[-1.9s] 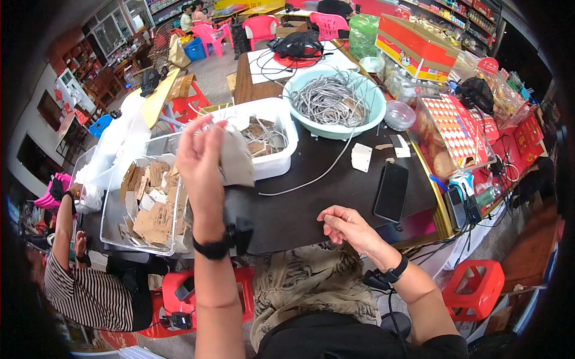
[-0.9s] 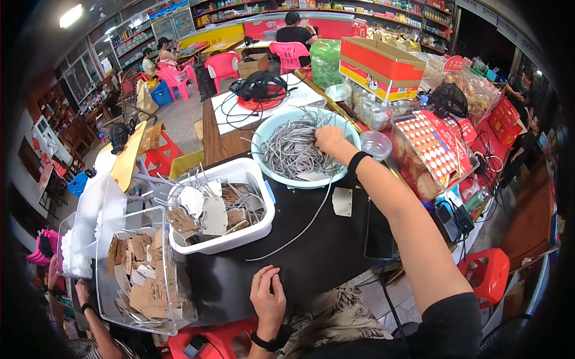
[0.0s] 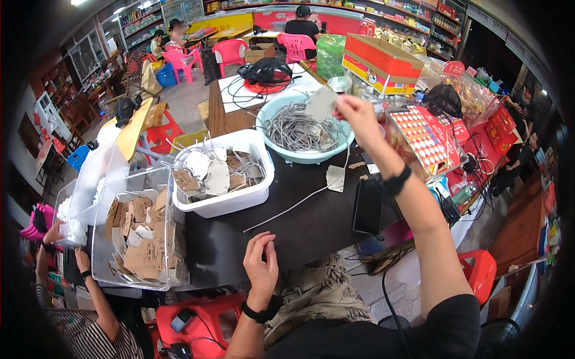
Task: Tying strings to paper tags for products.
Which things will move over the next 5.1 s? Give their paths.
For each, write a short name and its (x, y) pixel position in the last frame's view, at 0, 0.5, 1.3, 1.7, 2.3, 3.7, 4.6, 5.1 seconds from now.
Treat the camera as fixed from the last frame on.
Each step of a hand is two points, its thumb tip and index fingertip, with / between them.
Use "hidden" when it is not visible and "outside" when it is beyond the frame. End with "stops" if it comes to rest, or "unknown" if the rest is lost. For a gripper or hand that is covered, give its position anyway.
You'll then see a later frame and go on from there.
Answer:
brown and white cardboard tag: (322, 103) (265, 243) (271, 243) (273, 242) (269, 242) (259, 244) (220, 244) (258, 239)
gray string: hidden hidden (330, 34) (347, 79) (371, 177) (302, 239) (352, 207) (344, 225)
left hand: (269, 242)/(271, 237) (265, 241)/(247, 223) (270, 243)/(271, 239) (269, 244)/(270, 237) (262, 244)/(261, 228) (255, 234)/(260, 233) (211, 233)/(217, 229) (261, 243)/(235, 221)
right hand: (335, 104)/(330, 105) (313, 172)/(302, 165) outside unknown

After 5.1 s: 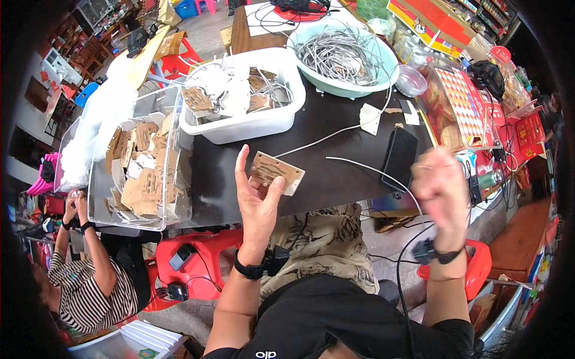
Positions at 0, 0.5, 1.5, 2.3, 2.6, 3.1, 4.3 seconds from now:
brown and white cardboard tag: (277, 173) (303, 188) (320, 181) stops
gray string: (382, 173) (380, 189) hidden hidden hidden hidden (337, 180)
left hand: (279, 178)/(251, 149) (308, 190)/(295, 183) (322, 195)/(319, 171) (313, 187)/(309, 176) (316, 189)/(314, 176) stops
right hand: (438, 167)/(429, 156) (326, 177)/(323, 173) (329, 178)/(327, 179) (329, 176)/(331, 174) (330, 176)/(334, 176) (329, 178)/(332, 180) (329, 180)/(334, 175)

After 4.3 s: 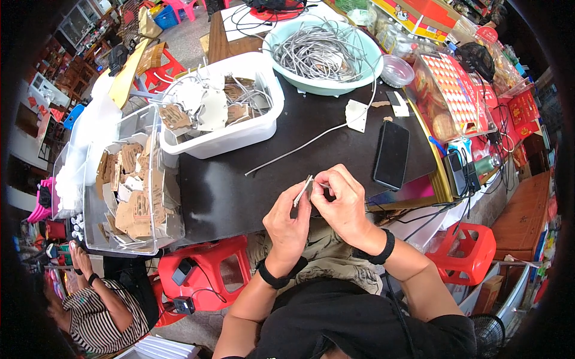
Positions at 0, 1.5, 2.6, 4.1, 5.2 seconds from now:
brown and white cardboard tag: (303, 191) (304, 189) (305, 196) (298, 184) (272, 185)
gray string: (323, 186) hidden hidden hidden (307, 146)
left hand: (304, 194)/(302, 184) (303, 198)/(305, 189) (304, 194)/(300, 183) (304, 200)/(310, 192) (258, 174)/(259, 165)
right hand: (316, 186)/(320, 181) (314, 183)/(311, 183) (316, 187)/(318, 184) (313, 181)/(312, 185) (289, 228)/(271, 228)

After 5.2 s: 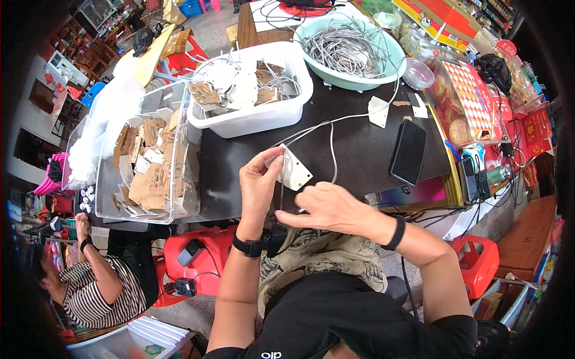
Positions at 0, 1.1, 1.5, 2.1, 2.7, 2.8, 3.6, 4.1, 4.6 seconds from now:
brown and white cardboard tag: (293, 170) (297, 199) (268, 183) (278, 184) (277, 185) (290, 206) (309, 196) (312, 188) (310, 186)
gray string: (331, 135) (321, 175) (325, 150) (341, 157) (361, 123) (363, 119) (380, 132) (384, 137) (367, 148)
left hand: (280, 158)/(281, 149) (312, 137)/(315, 125) (307, 120)/(315, 118) (333, 124)/(337, 119) (333, 147)/(337, 153) (330, 155)/(331, 160) (310, 178)/(307, 168) (319, 191)/(314, 172) (307, 180)/(312, 167)
right hand: (306, 212)/(289, 210) (316, 147)/(310, 143) (348, 108)/(336, 103) (334, 111)/(323, 103) (387, 85)/(374, 80) (404, 77)/(392, 71) (459, 87)/(451, 79) (459, 84)/(449, 75) (422, 94)/(420, 87)

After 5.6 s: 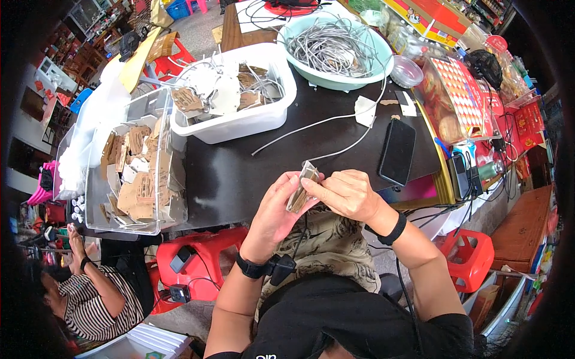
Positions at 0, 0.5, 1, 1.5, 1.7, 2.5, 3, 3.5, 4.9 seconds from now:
gray string: (346, 148) (340, 150) (331, 148) (336, 144) (339, 147) (316, 150) (343, 193) (344, 197) (336, 198)
left hand: (296, 177)/(308, 173) (301, 180)/(309, 179) (298, 183)/(309, 185) (289, 176)/(300, 179) (289, 176)/(297, 177) (297, 187)/(294, 183) (298, 189)/(300, 183) (295, 189)/(301, 183) (290, 186)/(297, 182)
right hand: (321, 190)/(305, 179) (319, 173)/(318, 168) (323, 170)/(322, 166) (322, 189)/(307, 178) (322, 189)/(310, 181) (380, 108)/(364, 106) (315, 172)/(311, 171) (317, 174)/(312, 175) (308, 175)/(305, 173)

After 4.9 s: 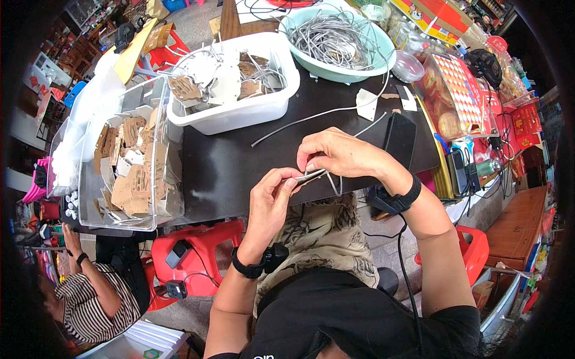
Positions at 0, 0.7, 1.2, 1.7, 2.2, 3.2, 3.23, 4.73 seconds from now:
brown and white cardboard tag: (309, 179) (309, 178) (308, 176) (302, 173) (301, 160) (307, 153) (307, 153) (290, 165)
gray string: (338, 191) (339, 189) (345, 187) (364, 129) (313, 137) (327, 136) (327, 136) (297, 148)
left hand: (291, 179)/(298, 175) (293, 179)/(298, 176) (293, 178)/(297, 172) (290, 174)/(294, 169) (289, 166)/(289, 162) (294, 169)/(297, 163) (294, 170)/(297, 164) (271, 172)/(275, 168)
right hand: (310, 167)/(307, 165) (306, 171)/(304, 167) (305, 172)/(300, 168) (305, 159)/(305, 156) (305, 164)/(310, 159) (308, 166)/(314, 161) (308, 167)/(314, 162) (328, 136)/(318, 116)

